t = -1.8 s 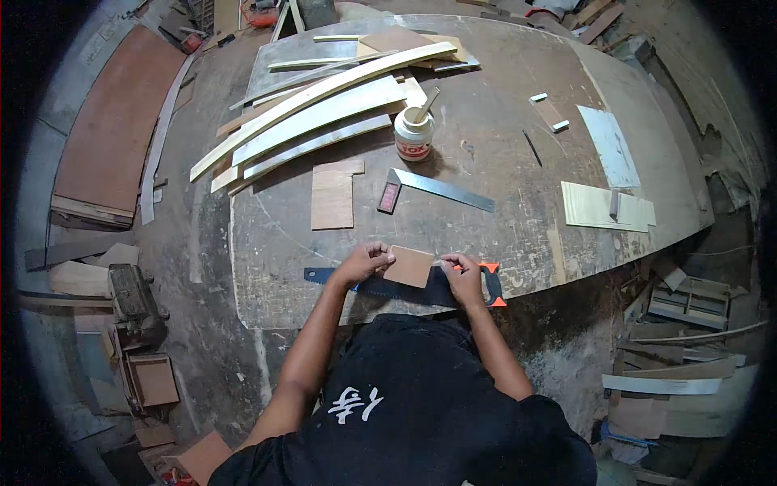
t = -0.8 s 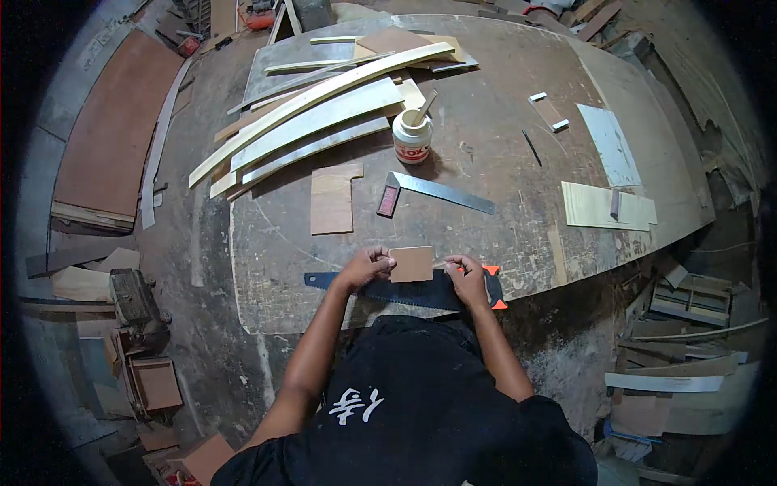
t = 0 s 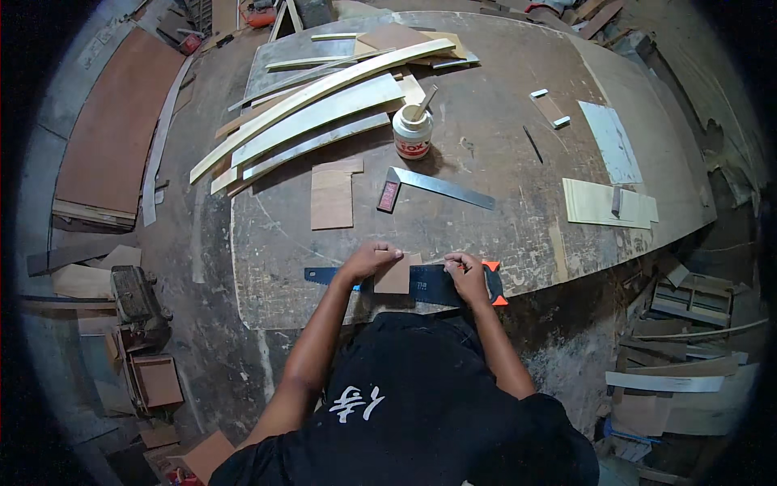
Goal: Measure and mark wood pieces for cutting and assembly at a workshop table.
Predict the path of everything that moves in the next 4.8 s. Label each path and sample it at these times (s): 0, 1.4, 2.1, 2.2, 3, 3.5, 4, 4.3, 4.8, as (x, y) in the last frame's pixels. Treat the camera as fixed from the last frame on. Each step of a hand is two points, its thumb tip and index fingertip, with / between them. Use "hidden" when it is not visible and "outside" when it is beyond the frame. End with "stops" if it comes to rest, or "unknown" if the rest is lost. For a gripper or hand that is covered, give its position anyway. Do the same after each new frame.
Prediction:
small brown plywood square: (392, 275) (406, 266) (411, 250) (408, 249) (410, 244) (424, 235) (427, 238) (432, 233) (435, 230)
small dark blade: (439, 262) (440, 260) (439, 313) (439, 313) (448, 261) (453, 230) (453, 241) (457, 235) (464, 233)
left hand: (400, 254)/(397, 262) (400, 241)/(408, 246) (369, 218)/(415, 232) (367, 218)/(414, 231) (396, 231)/(408, 232) (401, 242)/(399, 239) (403, 246)/(400, 240) (410, 244)/(411, 239) (405, 251)/(403, 244)
right hand: (448, 264)/(446, 259) (424, 278)/(420, 274) (442, 305)/(443, 307) (445, 306)/(446, 309) (431, 284)/(429, 282) (452, 233)/(452, 228) (453, 244)/(452, 240) (457, 240)/(455, 233) (458, 243)/(463, 227)

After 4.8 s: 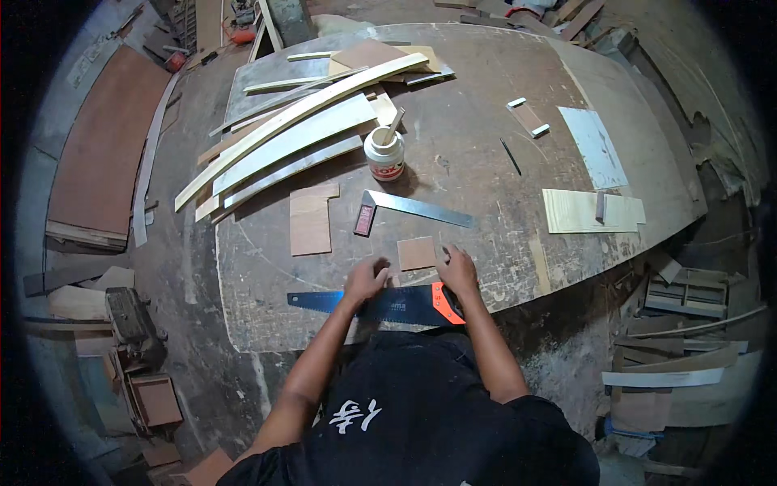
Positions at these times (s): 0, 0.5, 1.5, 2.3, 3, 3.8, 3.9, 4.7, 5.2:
hand saw with orange handle: (402, 304) (396, 305) (399, 305) (398, 302) (395, 307) (427, 252) (436, 241) (483, 224) (484, 225)
small dark blade: (446, 250) (455, 251) (475, 253) (523, 158) (522, 148) stops
left hand: (387, 271)/(385, 263) (350, 315)/(328, 296) (377, 318)/(357, 297) unknown
right hand: (439, 261)/(445, 244) (451, 282)/(457, 273) (480, 285)/(487, 277) (518, 176)/(524, 173) (460, 308)/(476, 294) (501, 270)/(511, 260) (511, 265)/(518, 261) (541, 273)/(542, 270) (545, 272)/(546, 269)

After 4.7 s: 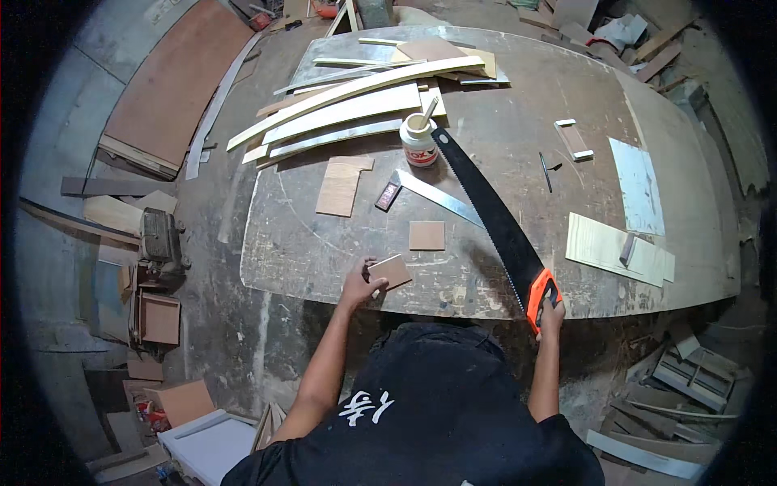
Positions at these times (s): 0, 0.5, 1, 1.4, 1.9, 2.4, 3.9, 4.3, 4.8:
small brown plywood square: (390, 272) (384, 268) (392, 246) (397, 233) stops
hand saw with orange handle: (501, 231) (502, 233) (508, 238) (512, 248) (508, 254) (493, 263) (488, 266) (490, 270) (490, 272)
left hand: (385, 282)/(376, 264) (378, 271)/(377, 266) (384, 246)/(384, 244) (393, 230)/(388, 233) (400, 228)/(389, 232) (397, 231)/(398, 234) (391, 230)/(387, 235) stops
right hand: (547, 296)/(548, 294) (552, 296)/(554, 293) (554, 305)/(557, 302) (552, 316)/(560, 309) (552, 317)/(557, 315) (548, 319)/(562, 318) stops

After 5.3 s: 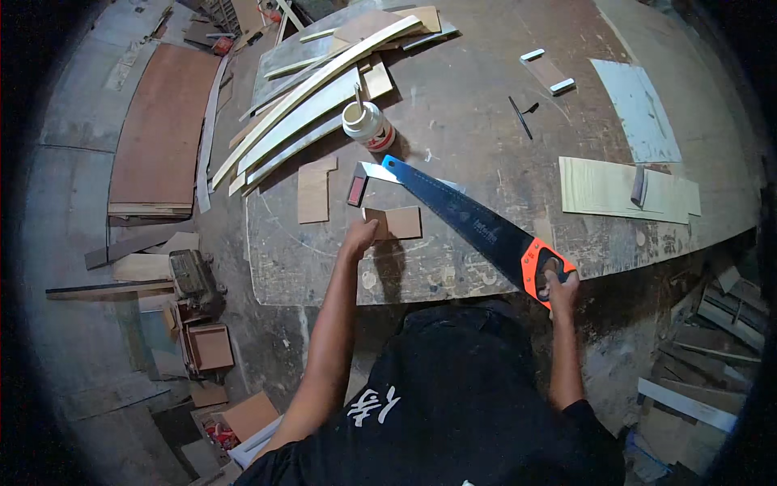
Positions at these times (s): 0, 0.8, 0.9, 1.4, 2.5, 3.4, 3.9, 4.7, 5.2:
hand saw with orange handle: (478, 227) (449, 241) (447, 242) (448, 243) (450, 243) (453, 244) (448, 244) (444, 250) (440, 243)
left hand: (374, 221)/(374, 229) (377, 218)/(378, 225) (374, 219)/(376, 225) (374, 223)/(376, 225) (375, 222)/(377, 225) (376, 221)/(375, 222) (370, 223)/(371, 227) (372, 222)/(378, 226) (367, 209)/(372, 213)
right hand: (547, 271)/(558, 264) (517, 277)/(526, 273) (512, 279)/(523, 272) (514, 279)/(528, 270) (519, 280)/(529, 274) (519, 283)/(529, 276) (516, 284)/(525, 278) (509, 292)/(520, 285) (511, 292)/(524, 287)

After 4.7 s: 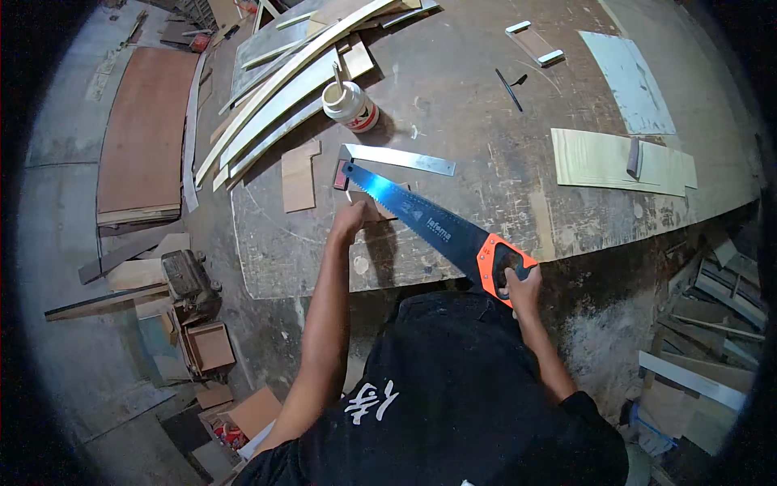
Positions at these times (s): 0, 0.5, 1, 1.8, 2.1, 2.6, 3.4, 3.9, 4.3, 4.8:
small brown plywood square: (362, 205) (355, 196) (340, 193) (334, 184) (330, 186) (337, 191) (343, 201) (361, 207) (364, 203) (365, 201)
hand saw with orange handle: (439, 230) (436, 222) (425, 236) (410, 240) (406, 241) (398, 237) (468, 230) (477, 185) (474, 189) (480, 198)
left hand: (364, 204)/(370, 208) (358, 191)/(364, 194) (336, 196)/(343, 172) (326, 198)/(331, 170) (320, 202)/(320, 170) (325, 205)/(335, 169) (334, 208)/(344, 173) (361, 207)/(365, 203) (366, 199)/(370, 203) (369, 199)/(371, 201)
right hand: (508, 271)/(519, 263) (510, 270)/(523, 264) (511, 322)/(521, 320) (502, 343)/(513, 339) (502, 346)/(511, 341) (491, 348)/(506, 343) (512, 325)/(519, 324) (520, 309)/(524, 308) (518, 312)/(524, 313) (518, 317)/(524, 319)

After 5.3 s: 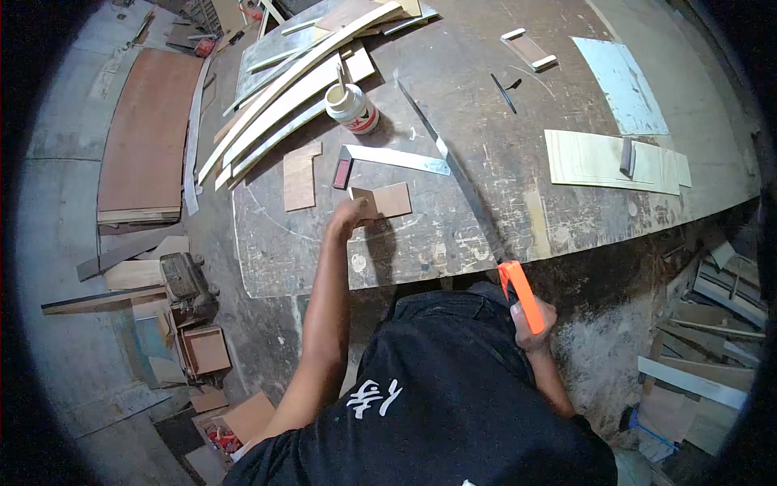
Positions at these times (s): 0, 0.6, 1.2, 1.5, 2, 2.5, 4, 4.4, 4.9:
hand saw with orange handle: (472, 197) (494, 188) stops
black pencil: (503, 94) (503, 94) (503, 94) (503, 94) (437, 158) (433, 188) (392, 181) stops
left hand: (366, 199)/(367, 201) (366, 201)/(370, 202) (373, 201)/(371, 206) (371, 208)/(367, 212) (364, 213)/(362, 213) (365, 214)/(366, 214) (362, 212)/(363, 212) (361, 213)/(358, 209) (359, 208)/(346, 192)
right hand: (515, 308)/(518, 310) (524, 252)/(528, 252) (522, 139)/(531, 128) (520, 117)/(522, 107) (437, 187)/(434, 185) (419, 209)/(421, 203) (380, 195)/(381, 190) stops

